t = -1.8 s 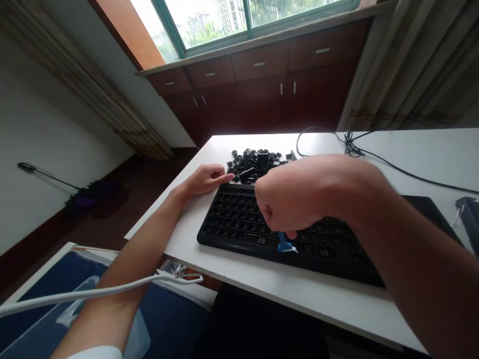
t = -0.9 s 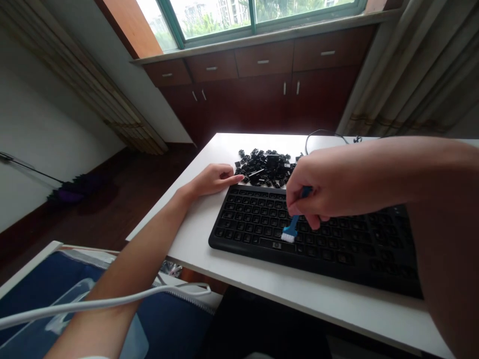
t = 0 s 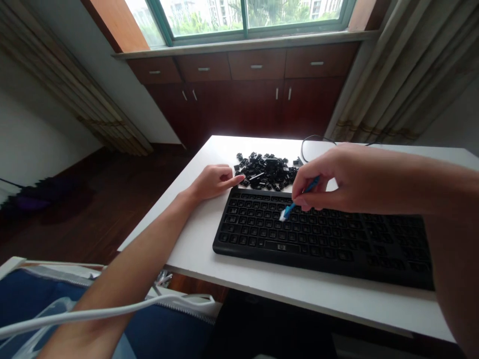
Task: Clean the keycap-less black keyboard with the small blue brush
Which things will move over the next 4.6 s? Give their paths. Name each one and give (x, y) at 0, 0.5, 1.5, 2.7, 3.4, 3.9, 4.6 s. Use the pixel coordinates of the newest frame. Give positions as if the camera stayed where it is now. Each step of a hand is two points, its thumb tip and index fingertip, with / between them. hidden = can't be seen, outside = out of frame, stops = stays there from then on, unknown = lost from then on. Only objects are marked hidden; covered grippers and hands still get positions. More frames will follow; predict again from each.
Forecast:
small blue brush: (301, 196) (364, 222) (286, 239) (317, 266) (288, 238) (288, 233) (279, 238)
left hand: (243, 176)/(224, 183) (243, 173)/(227, 184) (243, 178)/(223, 189) (245, 207)/(232, 210) stops
right hand: (303, 201)/(302, 200) (367, 229)/(366, 226) (298, 240)/(280, 236) (312, 256)/(303, 259) (290, 235)/(283, 241) (277, 232)/(275, 234) (271, 240)/(265, 240)

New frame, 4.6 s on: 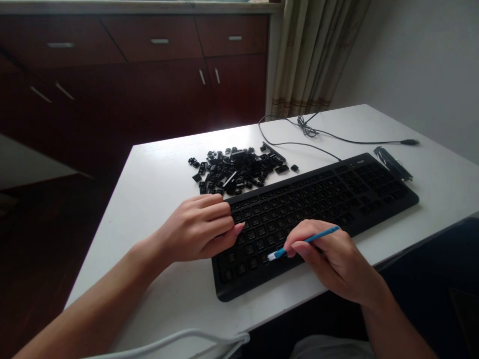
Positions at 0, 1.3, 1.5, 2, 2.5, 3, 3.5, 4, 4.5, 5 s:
small blue brush: (303, 243) (345, 220) (344, 218) (354, 223) (360, 219) (360, 238) (349, 240) (369, 217) (356, 225) (366, 227)
right hand: (295, 250)/(290, 254) (335, 215)/(324, 235) (331, 213)/(319, 227) (331, 224)/(321, 220) (359, 215)/(343, 230) (349, 236)/(331, 235) (335, 238)/(337, 255) (352, 215)/(339, 208) (344, 223)/(333, 234) (338, 222)/(323, 219)

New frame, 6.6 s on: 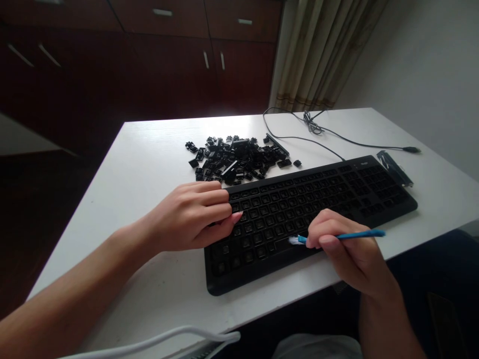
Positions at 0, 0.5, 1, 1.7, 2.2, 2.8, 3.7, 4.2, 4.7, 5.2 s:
small blue brush: (338, 237) (342, 228) (353, 235) (350, 239) (312, 247) (329, 208) (305, 204) (309, 235) (325, 224) (324, 221)
left hand: (238, 215)/(215, 229) (237, 215)/(214, 229) (236, 214)/(213, 229) (224, 179)/(216, 202) (209, 146)/(208, 170) (203, 147)/(199, 172) (201, 141)/(203, 169) (206, 140)/(196, 169) (223, 152)/(209, 172) (225, 151)/(211, 173)
right hand: (316, 239)/(311, 250) (323, 226)/(320, 244) (331, 229)/(334, 247) (342, 242)/(332, 256) (311, 260)/(314, 261) (319, 221)/(317, 231) (304, 212)/(293, 216) (314, 251)/(301, 257) (327, 226)/(353, 217) (334, 214)/(348, 210)

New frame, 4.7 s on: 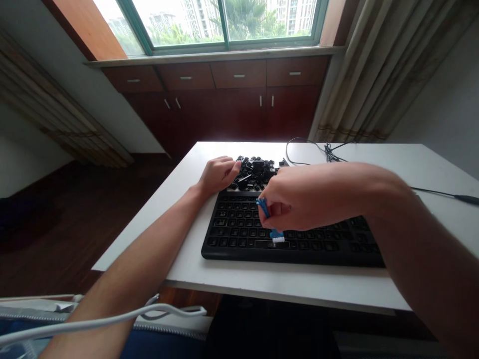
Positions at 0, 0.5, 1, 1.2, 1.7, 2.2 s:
small blue brush: (270, 219) (280, 224) (279, 226) (280, 224) (289, 223) (272, 225)
right hand: (270, 220)/(294, 222) (291, 222)/(303, 222) (283, 226)/(297, 225) (284, 223)/(302, 220) (292, 223)/(312, 224) (269, 227)/(285, 228)

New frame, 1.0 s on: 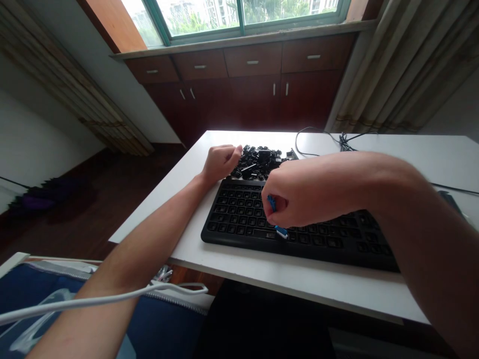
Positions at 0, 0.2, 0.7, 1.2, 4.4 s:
small blue brush: (276, 215) (278, 214) (288, 214) (270, 214) (271, 213)
right hand: (281, 217)/(297, 216) (282, 213)/(302, 212) (292, 215)/(313, 216) (266, 216)/(284, 219) (283, 212)/(292, 215)

